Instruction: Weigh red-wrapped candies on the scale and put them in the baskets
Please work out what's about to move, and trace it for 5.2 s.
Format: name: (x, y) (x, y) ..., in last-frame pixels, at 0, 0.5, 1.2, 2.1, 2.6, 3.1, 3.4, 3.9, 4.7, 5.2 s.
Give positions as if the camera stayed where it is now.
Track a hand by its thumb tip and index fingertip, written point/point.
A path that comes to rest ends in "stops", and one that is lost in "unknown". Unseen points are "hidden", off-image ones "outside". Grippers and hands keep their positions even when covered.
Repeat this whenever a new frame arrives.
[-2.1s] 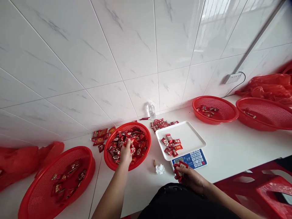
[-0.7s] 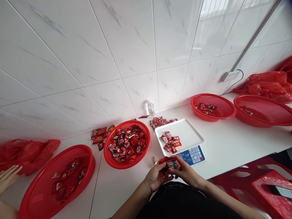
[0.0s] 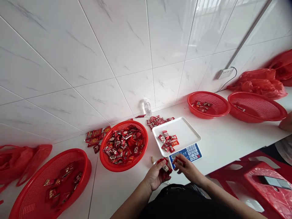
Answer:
handful of red-wrapped candies: (164, 170) (162, 166) (168, 160) (176, 157) (169, 155) (168, 157) (169, 157) (168, 157) (165, 159) (165, 159)
batch of red-wrapped candies: (168, 141) (168, 141) (171, 134) (172, 132) (172, 132) (169, 134) (170, 134) (175, 136) (171, 137) (159, 130)
left hand: (164, 160)/(167, 163) (161, 156)/(162, 158) (166, 151)/(165, 154) (176, 151)/(176, 150) (166, 149)/(166, 151) (165, 151)/(165, 153) (166, 151)/(165, 152) (166, 151)/(165, 152) (163, 153)/(162, 155) (162, 153)/(162, 155)
right hand: (175, 162)/(174, 162) (177, 150)/(170, 143) (178, 147)/(169, 145) (180, 154)/(173, 147) (176, 141)/(172, 134) (173, 138)/(167, 135) (173, 134)/(167, 133) (175, 131)/(173, 130) (167, 141)/(165, 139) (159, 133)/(160, 130)

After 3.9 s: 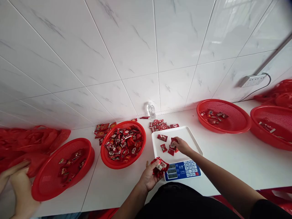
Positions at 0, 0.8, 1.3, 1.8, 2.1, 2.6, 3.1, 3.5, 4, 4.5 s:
batch of red-wrapped candies: (172, 146) (168, 147) (158, 136) (157, 141) (165, 144) (179, 147) (177, 147) (177, 147) (177, 149) (177, 149)
right hand: (174, 140)/(172, 138) (164, 149)/(163, 146) (158, 139)/(160, 136) (160, 144)/(159, 142) (168, 147)/(167, 145) (184, 154)/(177, 142) (181, 152)/(178, 145) (182, 153)/(176, 142) (182, 155)/(176, 145) (182, 154)/(177, 148)

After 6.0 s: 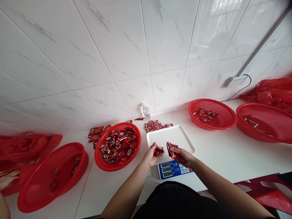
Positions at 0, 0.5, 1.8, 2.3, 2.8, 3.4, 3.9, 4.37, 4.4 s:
batch of red-wrapped candies: (174, 153) (173, 154) (156, 160) (143, 162) (79, 165) (57, 179) (60, 178) stops
left hand: (157, 143)/(158, 145) (158, 146)/(157, 143) (154, 149)/(161, 148) (137, 153)/(145, 151) (71, 166)/(79, 158) (49, 179)/(56, 171) (134, 150)/(133, 148) (139, 143)/(139, 145) (139, 144)/(139, 145)
right hand: (171, 148)/(172, 152) (168, 151)/(167, 150) (156, 153)/(153, 146) (168, 141)/(163, 141) (171, 153)/(169, 152) (169, 152)/(166, 152) (166, 156)/(165, 157) (170, 157)/(169, 158) (170, 157)/(169, 158)

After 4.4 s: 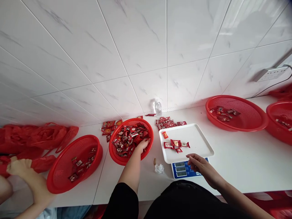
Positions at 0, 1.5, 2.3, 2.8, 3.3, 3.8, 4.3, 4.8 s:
handful of red-wrapped candies: (176, 145) (176, 145) (176, 145) (176, 145) (176, 145) (176, 145) (176, 148) (182, 144)
few red candy packets: hidden (168, 154) hidden hidden (173, 168) (168, 158) (165, 159) (162, 165)
left hand: (151, 139)/(151, 140) (174, 153)/(172, 151) (168, 139)/(168, 133) (172, 145)/(174, 141) (178, 158)/(178, 160) (173, 150)/(171, 146) (168, 151)/(164, 147) (164, 157)/(162, 154)
right hand: (190, 156)/(187, 158) (187, 161)/(185, 158) (190, 161)/(187, 160) (189, 161)/(185, 156) (184, 158)/(181, 153) (184, 149)/(182, 143) (176, 154)/(174, 144) (174, 149)/(170, 142)

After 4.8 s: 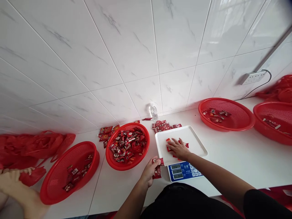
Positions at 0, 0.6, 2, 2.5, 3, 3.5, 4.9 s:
handful of red-wrapped candies: (177, 147) (191, 144) stops
few red candy packets: (157, 168) (164, 166) (164, 146) stops
left hand: (159, 160)/(158, 157) (167, 162)/(165, 160) (161, 143)/(161, 137) (140, 155)/(136, 145) (140, 158)/(137, 151) unknown
right hand: (170, 152)/(166, 145) (177, 150)/(174, 145) (178, 166)/(176, 164) (178, 168)/(176, 167) (179, 169)/(176, 168) (180, 171)/(177, 168) (179, 171)/(176, 169)

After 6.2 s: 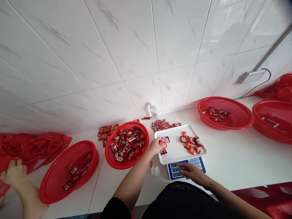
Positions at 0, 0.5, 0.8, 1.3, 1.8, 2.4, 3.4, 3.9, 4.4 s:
handful of red-wrapped candies: (191, 144) (191, 144) (191, 144) (191, 144) (191, 144) (187, 138) (189, 156) (186, 159) (183, 164)
small bunch of red-wrapped candies: (162, 143) (161, 137) (158, 134) (160, 133) (159, 136) stops
left hand: (164, 147)/(163, 143) (163, 140)/(162, 135) (160, 134)/(159, 132) (159, 133)/(160, 129) (159, 143)/(160, 139) (166, 157)/(167, 156) (184, 147)/(190, 147) (179, 149)/(185, 149) (174, 154)/(181, 154)
right hand: (181, 171)/(178, 168) (181, 170)/(179, 168) (182, 170)/(180, 167) (181, 170)/(179, 168) (189, 151)/(189, 143) (184, 141)/(182, 137) (186, 157)/(179, 151) (194, 147)/(189, 141) (185, 136)/(181, 131)

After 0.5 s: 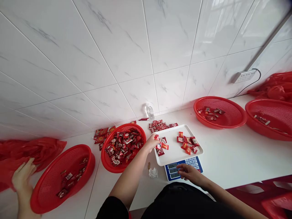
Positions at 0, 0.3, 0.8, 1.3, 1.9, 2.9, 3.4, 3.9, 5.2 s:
handful of red-wrapped candies: (188, 144) (188, 144) (188, 144) (188, 144) (184, 139) (185, 157) (182, 160) (179, 166) (166, 166)
left hand: (160, 142)/(159, 137) (156, 136)/(156, 133) (156, 135)/(157, 131) (156, 145)/(156, 141) (163, 159)/(164, 157) (181, 148)/(186, 148) (175, 151)/(182, 150) (171, 156)/(178, 155) (163, 153)/(173, 153)
right hand: (178, 172)/(176, 169) (179, 171)/(177, 169) (178, 172)/(176, 169) (186, 152)/(186, 144) (181, 142)/(179, 138) (183, 158)/(176, 152) (190, 147)/(185, 141) (181, 137)/(178, 132) (166, 155)/(164, 152)

